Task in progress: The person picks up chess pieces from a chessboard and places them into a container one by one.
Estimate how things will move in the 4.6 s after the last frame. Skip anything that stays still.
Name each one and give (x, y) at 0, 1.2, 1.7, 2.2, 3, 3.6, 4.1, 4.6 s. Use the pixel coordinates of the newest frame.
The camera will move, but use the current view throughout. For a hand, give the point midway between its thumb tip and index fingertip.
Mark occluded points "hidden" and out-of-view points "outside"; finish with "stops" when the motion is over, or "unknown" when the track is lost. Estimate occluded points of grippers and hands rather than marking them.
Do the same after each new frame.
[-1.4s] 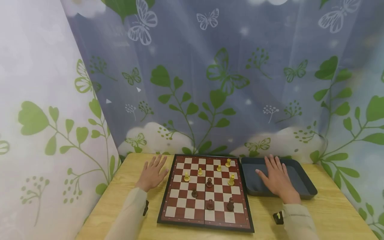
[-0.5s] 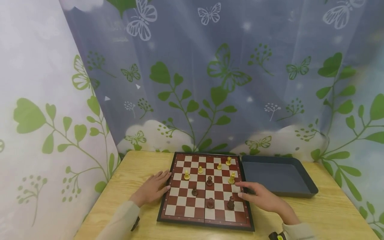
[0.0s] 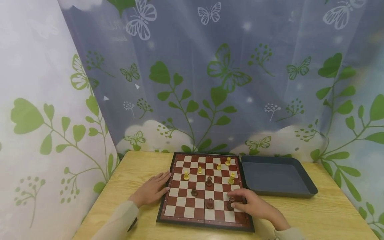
tall dark brown chess piece: (230, 203) (230, 204) (229, 203) (232, 198) (239, 188) (247, 177) (250, 172) (254, 170)
right hand: (227, 195) (227, 196) (226, 195) (228, 190) (236, 181) (243, 170) (246, 164) (249, 163)

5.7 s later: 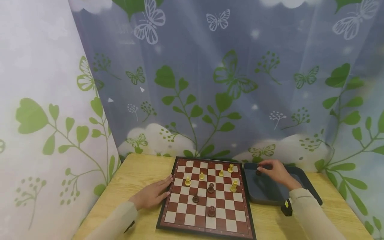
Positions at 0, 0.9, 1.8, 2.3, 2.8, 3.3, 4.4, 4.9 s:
right hand: (255, 165) (253, 166) (250, 164) (243, 165) (234, 171) (229, 179) (231, 177) (235, 175)

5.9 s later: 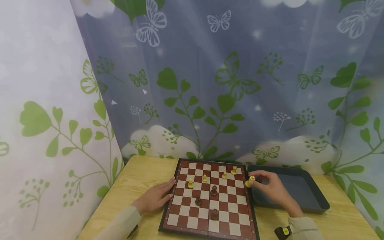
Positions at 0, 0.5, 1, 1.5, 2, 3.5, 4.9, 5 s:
tall yellow chess piece: (250, 182) (257, 182) (266, 184) (276, 184) (281, 183) (280, 176) (270, 175) (270, 175)
right hand: (246, 176) (253, 176) (262, 177) (271, 177) (274, 177) (274, 171) (255, 167) (251, 169)

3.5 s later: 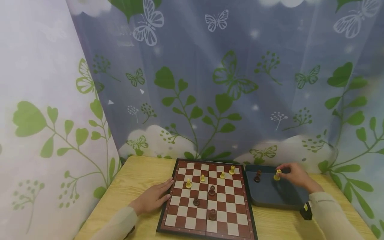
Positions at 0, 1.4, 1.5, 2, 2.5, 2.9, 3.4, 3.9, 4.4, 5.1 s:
tall yellow chess piece: (278, 175) (267, 174) stops
right hand: (272, 170) (253, 167) (249, 168) (238, 170) (237, 169) (235, 167) (233, 164) (231, 165) (229, 166) (228, 167)

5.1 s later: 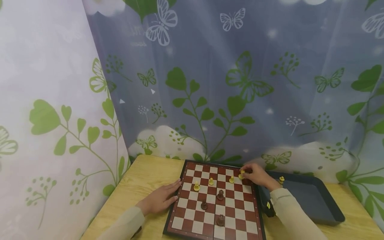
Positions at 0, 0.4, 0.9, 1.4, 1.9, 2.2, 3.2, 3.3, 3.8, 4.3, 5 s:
yellow chess piece: (242, 174) (242, 170) (242, 170) (238, 168) (239, 166) (242, 165) (258, 168) (261, 169) (274, 174) (279, 182) (276, 193)
right hand: (238, 171) (239, 166) (239, 165) (236, 164) (237, 163) (239, 162) (255, 163) (258, 164) (270, 168) (275, 176) (270, 185)

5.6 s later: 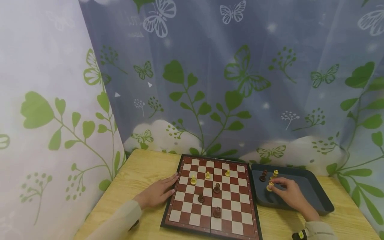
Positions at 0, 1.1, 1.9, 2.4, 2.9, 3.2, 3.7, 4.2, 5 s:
dark brown chess piece: (217, 213) (217, 213) (217, 213) (217, 213) (217, 213) (217, 212) (217, 211) (216, 205) (226, 205)
right hand: (264, 181) (259, 183) (232, 198) (215, 201) (211, 206) (213, 206) (213, 205) (213, 199) (224, 198)

